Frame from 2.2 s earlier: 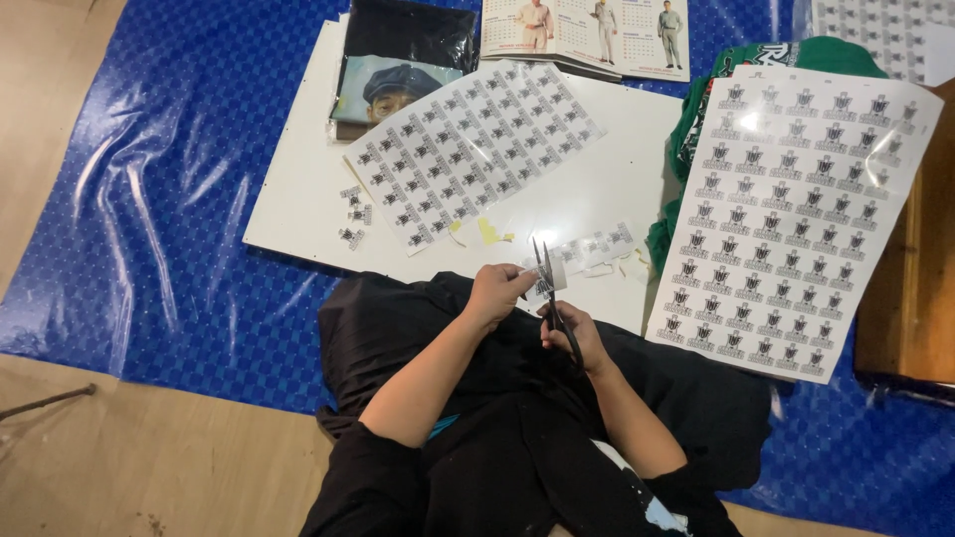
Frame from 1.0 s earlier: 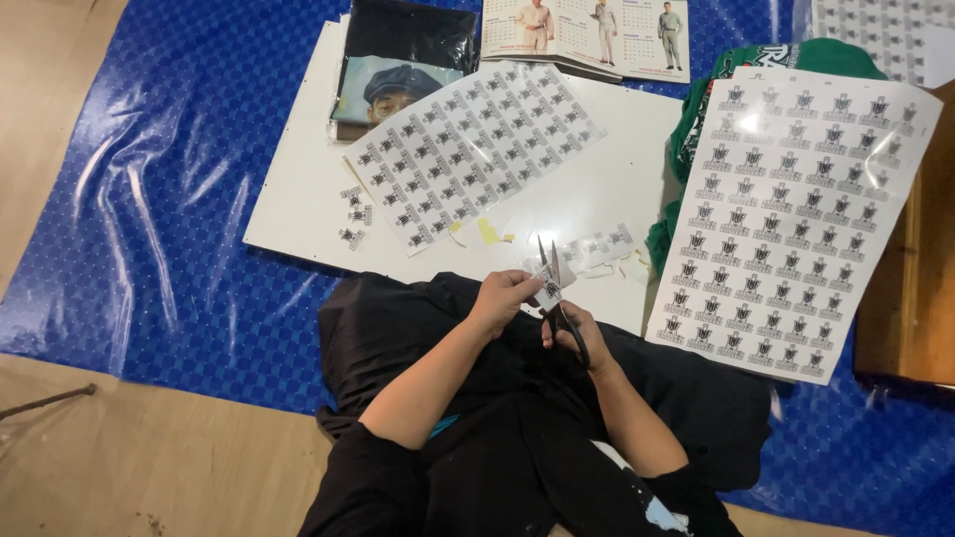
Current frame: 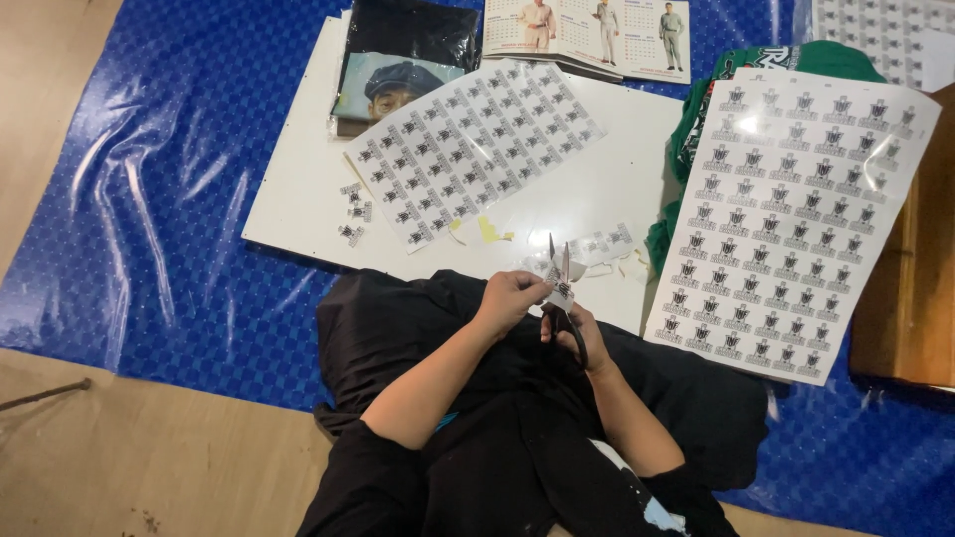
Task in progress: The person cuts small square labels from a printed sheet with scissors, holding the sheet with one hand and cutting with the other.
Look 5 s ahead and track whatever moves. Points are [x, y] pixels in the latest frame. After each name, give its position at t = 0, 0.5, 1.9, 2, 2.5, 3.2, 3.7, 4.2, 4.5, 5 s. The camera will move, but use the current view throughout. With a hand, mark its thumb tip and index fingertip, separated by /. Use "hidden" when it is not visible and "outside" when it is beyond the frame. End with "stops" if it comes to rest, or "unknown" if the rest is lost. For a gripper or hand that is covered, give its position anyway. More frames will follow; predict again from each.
right hand: [557, 337]/[543, 309] [557, 338]/[543, 308] [564, 339]/[544, 318] [563, 340]/[544, 319] [562, 340]/[540, 317] [557, 344]/[540, 320] [558, 345]/[538, 315] [557, 343]/[543, 320] [557, 342]/[548, 327] [554, 337]/[562, 323]

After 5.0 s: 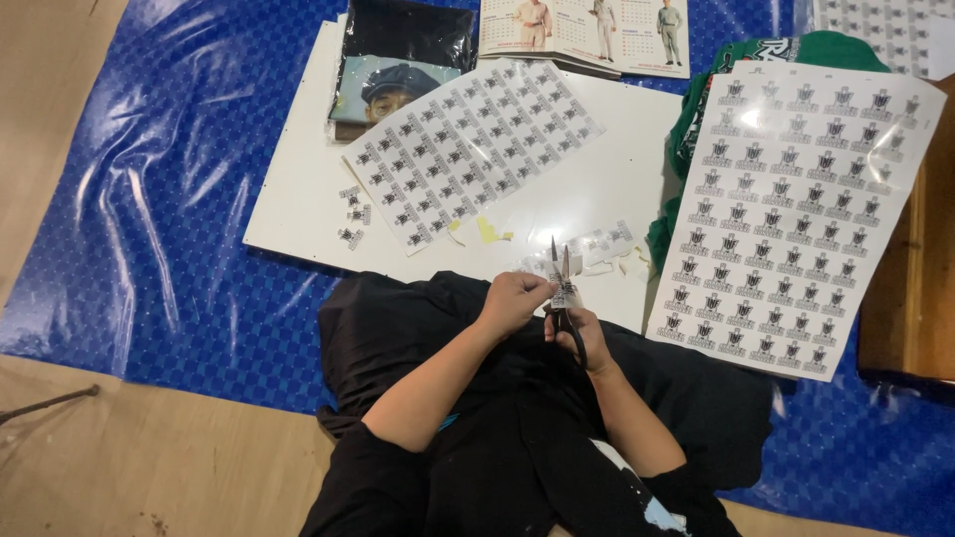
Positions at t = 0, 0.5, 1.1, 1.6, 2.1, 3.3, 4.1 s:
small printed logo label: [564, 289] [564, 292] [564, 293] [565, 298] [556, 301] [546, 303] [546, 303]

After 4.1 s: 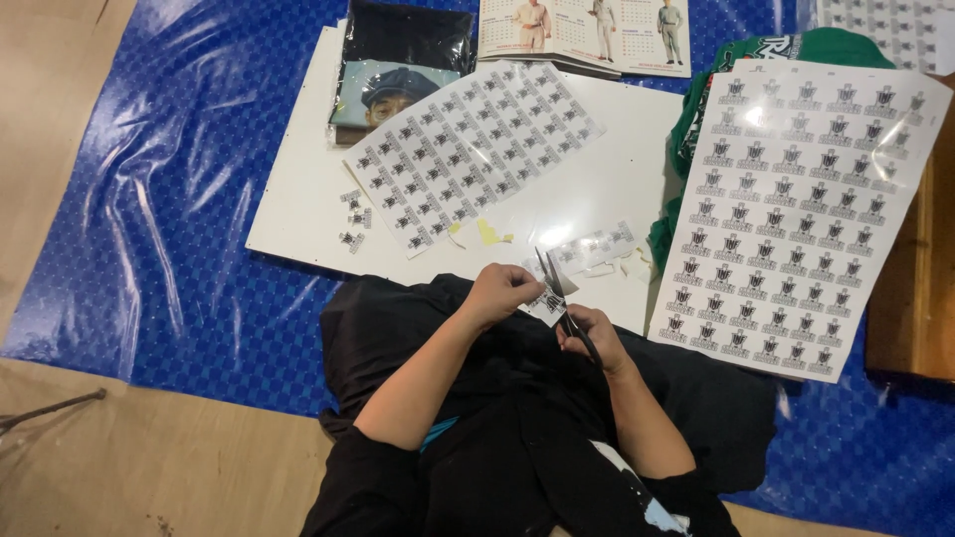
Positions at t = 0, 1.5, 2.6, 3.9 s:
small printed logo label: [548, 303] [543, 295] [536, 293] [528, 287]

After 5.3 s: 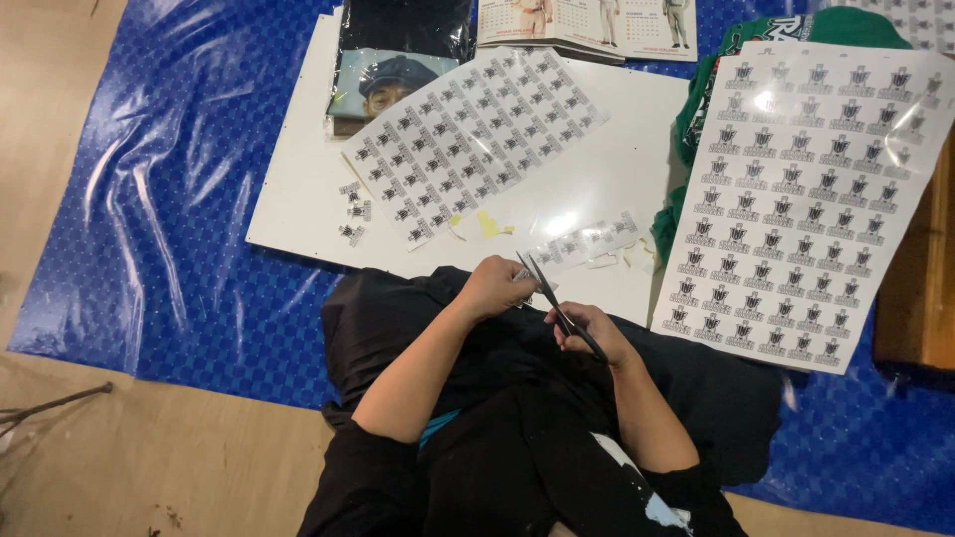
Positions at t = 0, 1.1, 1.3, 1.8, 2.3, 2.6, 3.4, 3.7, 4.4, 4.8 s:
small printed logo label: [525, 285] [553, 295] [556, 294] [568, 299] [569, 299] [570, 298] [570, 297] [558, 295] [551, 298] [549, 297]
left hand: [528, 291]/[519, 303] [551, 290]/[547, 303] [553, 291]/[545, 306] [567, 298]/[547, 318] [568, 300]/[545, 319] [570, 300]/[547, 318] [564, 298]/[545, 316] [556, 284]/[548, 299] [550, 287]/[544, 299] [546, 288]/[541, 299]

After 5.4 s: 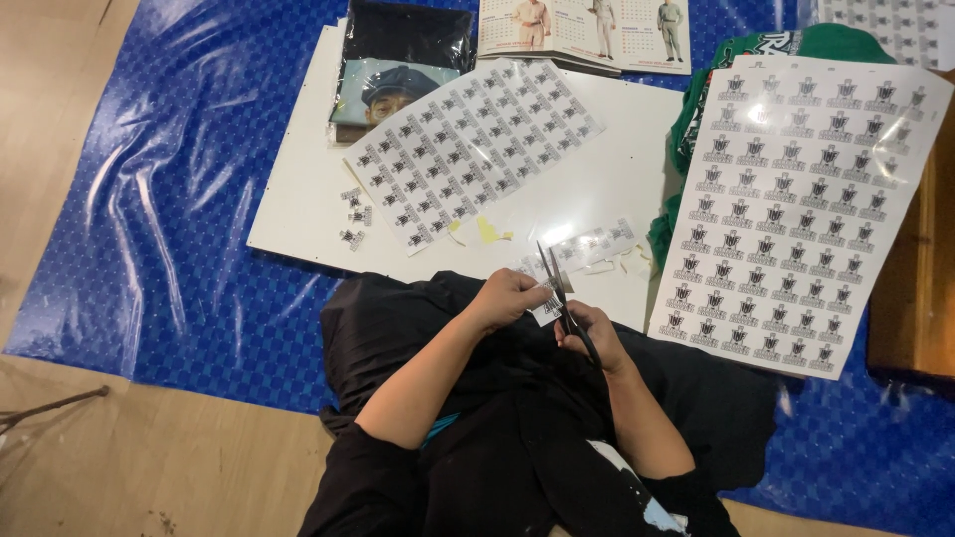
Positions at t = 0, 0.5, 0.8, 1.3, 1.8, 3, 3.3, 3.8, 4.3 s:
small printed logo label: [548, 303] [548, 301] [548, 300] [548, 300] [551, 291] [551, 289] [544, 286] [545, 286] [540, 279]

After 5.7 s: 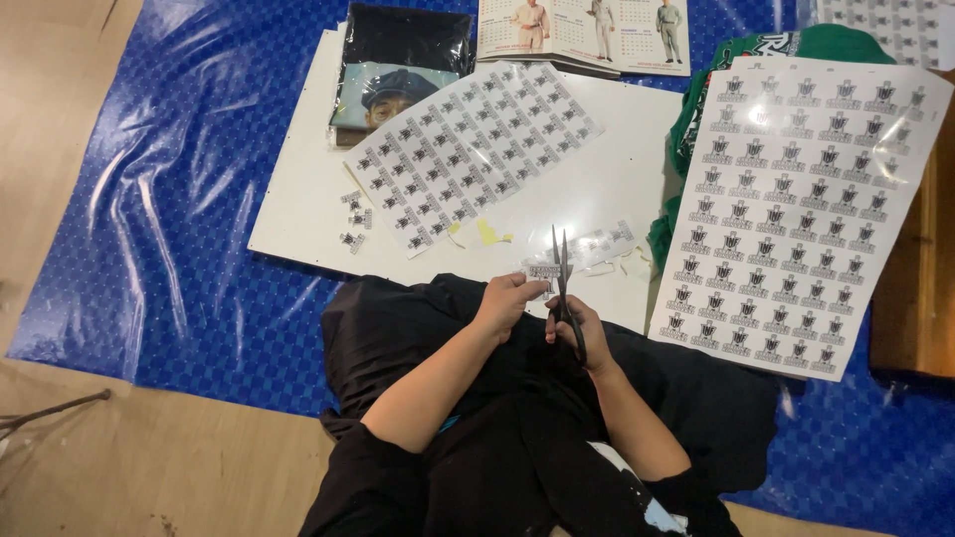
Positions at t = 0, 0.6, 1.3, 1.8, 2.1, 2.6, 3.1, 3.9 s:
small printed logo label: [540, 279] [527, 267] stops
left hand: [550, 282]/[527, 295] [527, 273]/[528, 271] [533, 278]/[526, 264] [535, 280]/[527, 266] [535, 280]/[528, 267] [537, 282]/[532, 269] stops

